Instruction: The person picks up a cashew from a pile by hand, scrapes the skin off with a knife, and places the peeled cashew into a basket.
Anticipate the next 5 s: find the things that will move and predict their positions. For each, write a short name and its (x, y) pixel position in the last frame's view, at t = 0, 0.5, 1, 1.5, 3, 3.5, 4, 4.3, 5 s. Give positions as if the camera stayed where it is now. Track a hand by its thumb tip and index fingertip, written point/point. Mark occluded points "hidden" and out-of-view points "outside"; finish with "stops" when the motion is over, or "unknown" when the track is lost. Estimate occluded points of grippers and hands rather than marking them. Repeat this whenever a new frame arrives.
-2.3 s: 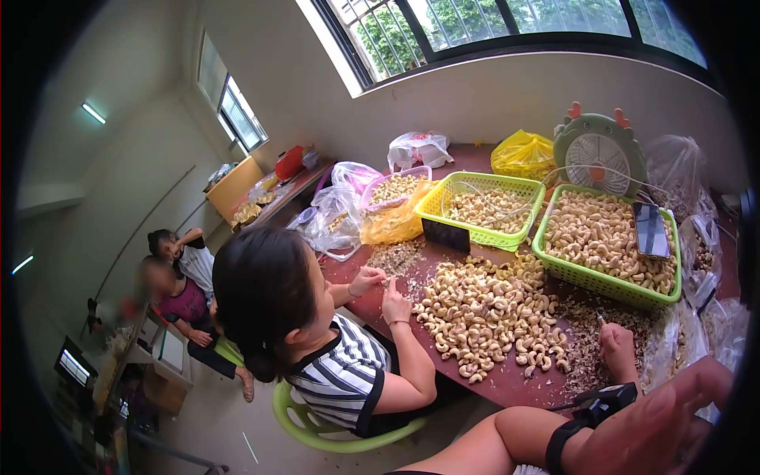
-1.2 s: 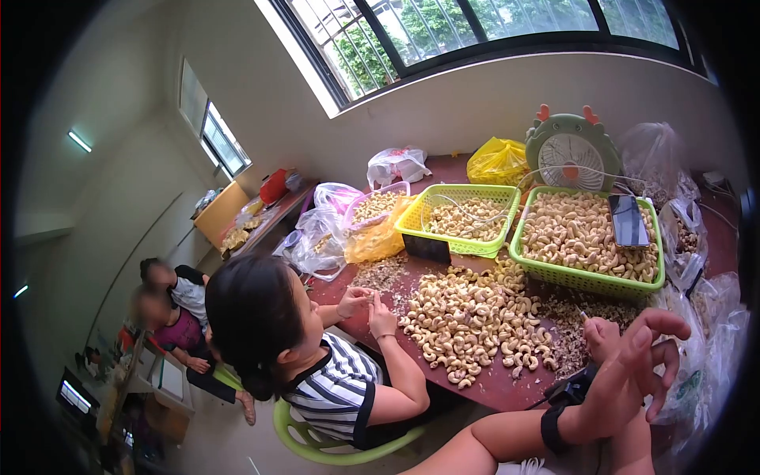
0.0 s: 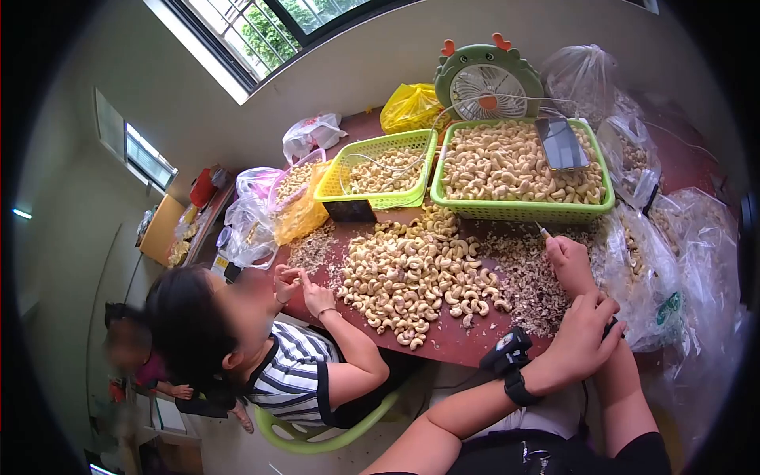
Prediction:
small peeling knife: (544, 233) (546, 231) (545, 233) (534, 239) hidden (534, 243) stops
left hand: (618, 327)/(615, 311) (483, 231)/(480, 232) (481, 240)/(473, 235) (512, 236)/(513, 222) (523, 235)/(519, 231) stops
right hand: (549, 239)/(554, 258) (553, 239)/(555, 254) (551, 240)/(554, 255) (540, 245)/(541, 264) (545, 241)/(536, 255) (538, 248)/(540, 264) stops

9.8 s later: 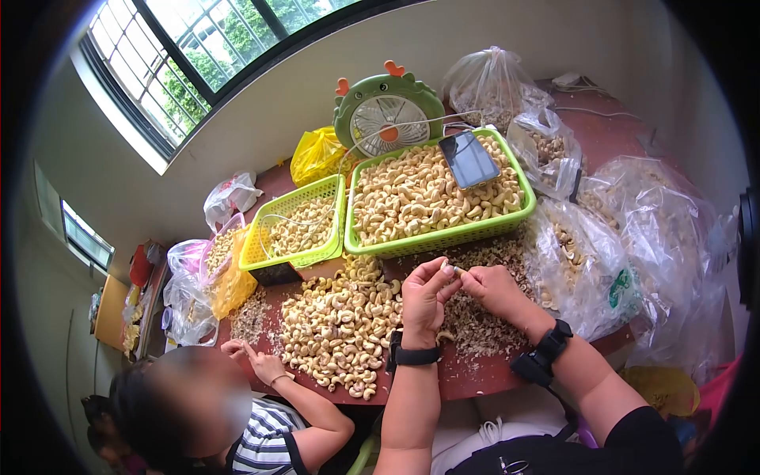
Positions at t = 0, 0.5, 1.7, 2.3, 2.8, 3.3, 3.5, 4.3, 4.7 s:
left hand: (447, 270)/(444, 260) (442, 267)/(441, 259) (436, 265)/(438, 261) (442, 264)/(440, 260) (440, 265)/(439, 265) (438, 267)/(436, 272) (438, 266)/(434, 273) (437, 267)/(433, 268) (440, 268)/(438, 259)

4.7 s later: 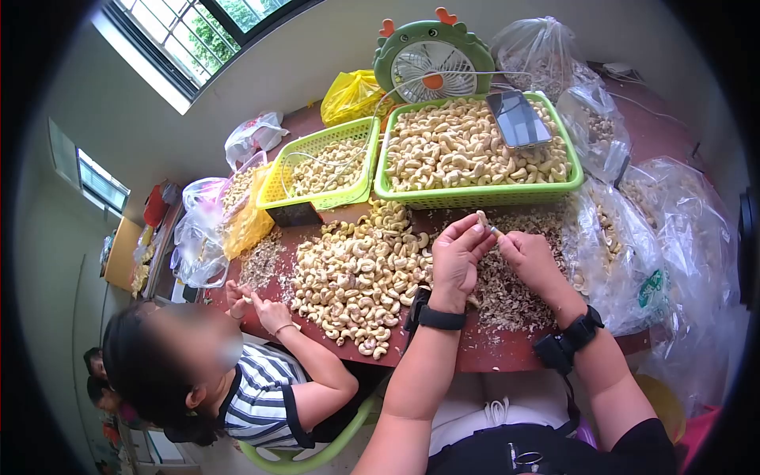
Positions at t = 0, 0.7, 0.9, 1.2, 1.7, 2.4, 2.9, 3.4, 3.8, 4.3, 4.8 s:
small peeling knife: (495, 232) (495, 233) (496, 233) (498, 231) (506, 215) (509, 219) (499, 229) (490, 239) (491, 239) (492, 241) (499, 230)
cashew nut: (481, 217) (479, 220) (480, 222) (480, 224) (480, 229) (481, 236) (496, 234) (477, 235) (478, 236) (481, 239) (476, 234)
left hand: (477, 227)/(476, 218) (474, 229)/(476, 220) (475, 230)/(476, 222) (473, 229)/(476, 223) (456, 234)/(458, 228) (480, 233)/(470, 230) (492, 237)/(487, 224) (477, 234)/(474, 223) (478, 235)/(478, 225) (479, 240)/(475, 234) (476, 238)/(471, 225)
right hand: (502, 239)/(509, 252) (501, 241)/(506, 254) (501, 242)/(507, 253) (506, 239)/(509, 250) (512, 214)/(516, 233) (515, 225)/(519, 250) (507, 238)/(511, 252) (498, 247)/(507, 260) (499, 247)/(505, 259) (500, 249)/(505, 258) (507, 237)/(511, 257)

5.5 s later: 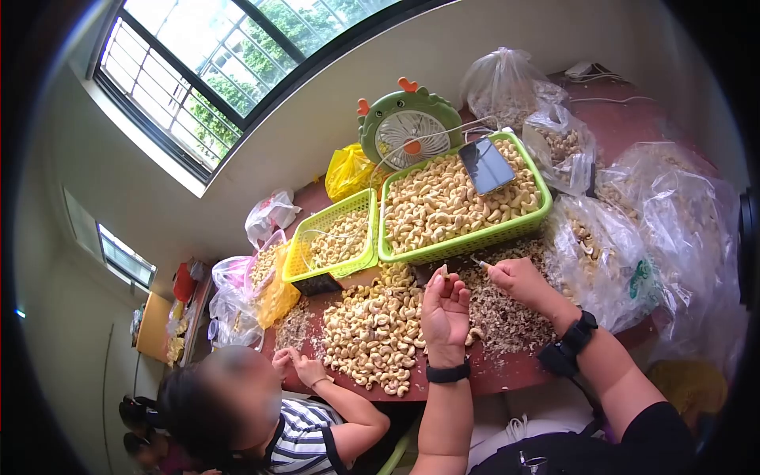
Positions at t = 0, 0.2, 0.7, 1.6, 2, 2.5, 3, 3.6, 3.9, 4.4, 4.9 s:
small peeling knife: (483, 265) (482, 265) (476, 273) (481, 273) (477, 275) (481, 274) (480, 273) (479, 273) (477, 276) (474, 280) (481, 273)
cashew nut: (443, 270) (452, 266) (465, 265) (470, 272) (466, 268) (467, 269) (469, 274) (465, 275) (466, 274) (461, 273) (468, 276)
left hand: (436, 279)/(440, 273) (449, 277)/(449, 271) (460, 274)/(461, 269) (464, 278)/(465, 273) (461, 277)/(462, 272) (462, 278)/(463, 270) (465, 280)/(463, 272) (459, 280)/(454, 273) (462, 280)/(457, 273) (459, 280)/(452, 276) (465, 282)/(457, 276)
right hand: (490, 269)/(502, 286) (490, 271)/(500, 285) (483, 279)/(490, 289) (484, 279)/(493, 290) (481, 282)/(491, 292) (484, 280)/(492, 291) (485, 278)/(493, 289) (484, 278)/(493, 291) (482, 280)/(491, 293) (479, 285)/(491, 298) (486, 277)/(496, 292)

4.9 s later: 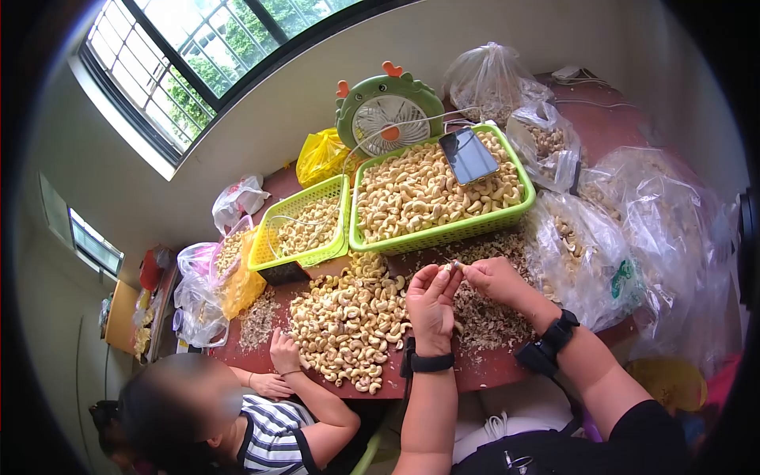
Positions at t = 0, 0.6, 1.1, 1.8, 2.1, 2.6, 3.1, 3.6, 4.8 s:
cashew nut: hidden hidden (420, 266) (441, 264) (433, 263) (434, 265) (435, 263) (435, 262) (440, 266)
left hand: (444, 274)/(435, 267) (331, 269)/(321, 266) (423, 270)/(418, 261) (439, 274)/(434, 260) (433, 271)/(426, 261) (434, 271)/(424, 266) (436, 271)/(428, 259) (435, 271)/(426, 257) (439, 273)/(433, 257)

